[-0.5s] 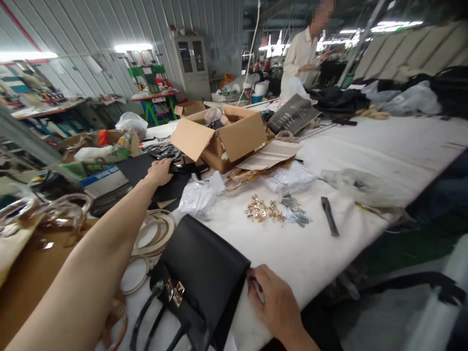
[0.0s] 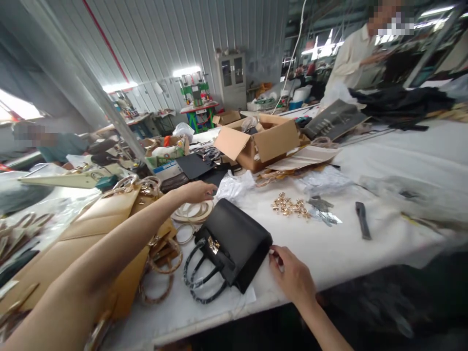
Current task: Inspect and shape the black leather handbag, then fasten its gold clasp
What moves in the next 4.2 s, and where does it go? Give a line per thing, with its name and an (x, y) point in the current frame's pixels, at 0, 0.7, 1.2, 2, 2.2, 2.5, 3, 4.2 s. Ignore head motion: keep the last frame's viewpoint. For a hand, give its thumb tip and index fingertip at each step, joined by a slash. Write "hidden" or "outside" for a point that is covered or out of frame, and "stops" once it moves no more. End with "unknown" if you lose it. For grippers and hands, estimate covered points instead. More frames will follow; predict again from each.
black leather handbag with gold clasp: (233, 244) (232, 243) (236, 275) (248, 326) (245, 310) (240, 308) (249, 350) (246, 332)
left hand: (213, 197)/(218, 190) (210, 224)/(204, 221) (207, 231)/(218, 230) (204, 303)/(220, 291) (209, 300)/(220, 279) (208, 307)/(220, 288) (207, 317)/(219, 292) (236, 262)/(230, 261)
right hand: (274, 255)/(271, 247) (248, 264)/(248, 242) (280, 251)/(272, 241) unknown

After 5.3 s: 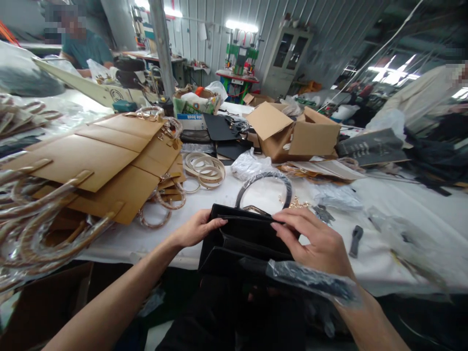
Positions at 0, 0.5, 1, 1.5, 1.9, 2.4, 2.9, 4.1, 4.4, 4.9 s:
black leather handbag with gold clasp: (247, 249) (251, 265) (246, 284) (276, 294) (289, 305) (307, 324) (302, 320) (293, 324) (295, 336) (289, 330)
left hand: (229, 221)/(229, 225) (231, 210)/(226, 223) (227, 220)/(225, 243) (267, 247)/(277, 238) (286, 277)/(301, 247) (302, 299)/(298, 259) (318, 332)/(304, 269) (272, 303)/(281, 278) (268, 306)/(273, 296) (268, 301)/(277, 310)
right hand: (280, 228)/(273, 222) (335, 267)/(322, 260) unknown

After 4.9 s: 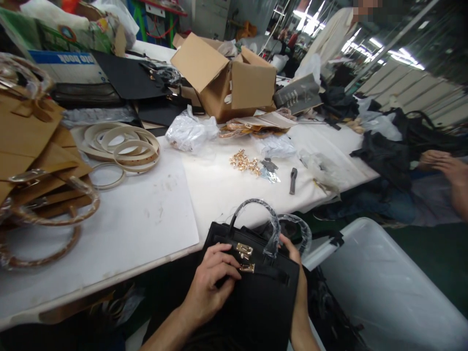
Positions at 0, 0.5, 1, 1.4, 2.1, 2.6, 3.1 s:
black leather handbag with gold clasp: (252, 288) (262, 297) (244, 295) (240, 272) (226, 262) (223, 255) (232, 265)
left hand: (231, 273)/(239, 279) outside/(240, 249) (191, 312)/(195, 205) (172, 269)/(216, 198) (135, 242)/(202, 212) (181, 205)/(216, 187) (193, 217)/(204, 202)
right hand: (272, 251)/(269, 238) (266, 263)/(260, 232) (234, 224)/(196, 189) (231, 206)/(204, 187) (227, 205)/(198, 182) (219, 218)/(211, 177) (233, 218)/(220, 183)

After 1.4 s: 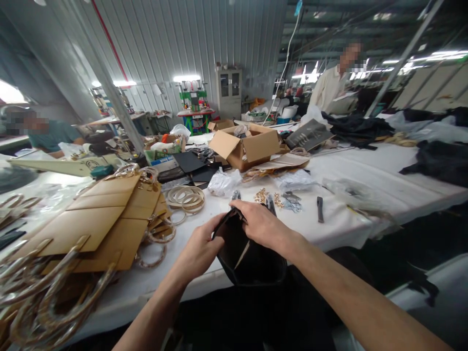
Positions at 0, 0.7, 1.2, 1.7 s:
left hand: (218, 242)/(234, 214) (204, 231)/(227, 218) (220, 220)/(236, 211) (225, 225)/(230, 219)

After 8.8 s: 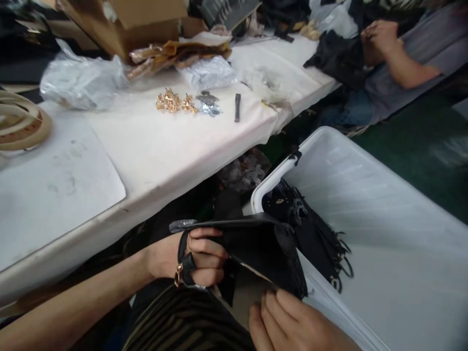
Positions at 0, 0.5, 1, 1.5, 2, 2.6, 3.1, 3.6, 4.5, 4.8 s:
black leather handbag with gold clasp: (252, 268) (231, 265) (224, 263) (227, 259) (218, 253) (225, 253) (223, 255) (221, 254) (217, 267) (216, 263)
left hand: (216, 274)/(219, 278) (197, 270)/(200, 276) (193, 270)/(196, 275) (197, 265)/(201, 268) (188, 268)/(193, 270) (196, 274)/(201, 277) (192, 274)/(197, 276) (196, 268)/(198, 269) (193, 280)/(194, 285) (191, 283)/(194, 284)

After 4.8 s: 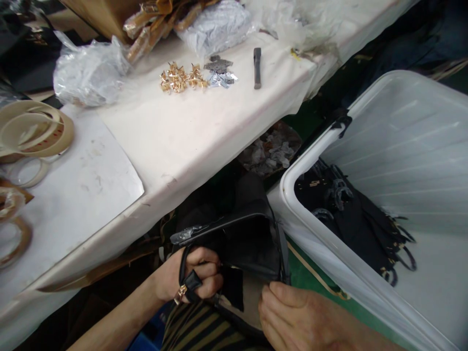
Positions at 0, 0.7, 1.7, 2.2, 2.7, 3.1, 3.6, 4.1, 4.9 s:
black leather handbag with gold clasp: (243, 261) (252, 252) (263, 253) (267, 256) (242, 244) (246, 255) (257, 254) (246, 245) (231, 249)
left hand: (217, 281)/(220, 282) (229, 281)/(233, 282) (241, 285)/(244, 290) (244, 290)/(249, 293) (222, 278)/(229, 278) (224, 290)/(232, 294) (202, 247)/(214, 224) (207, 247)/(192, 214) (212, 249)/(202, 218)
right hand: (271, 312)/(275, 321) (280, 293)/(277, 295) (287, 330)/(262, 293) (286, 334)/(263, 295) unknown

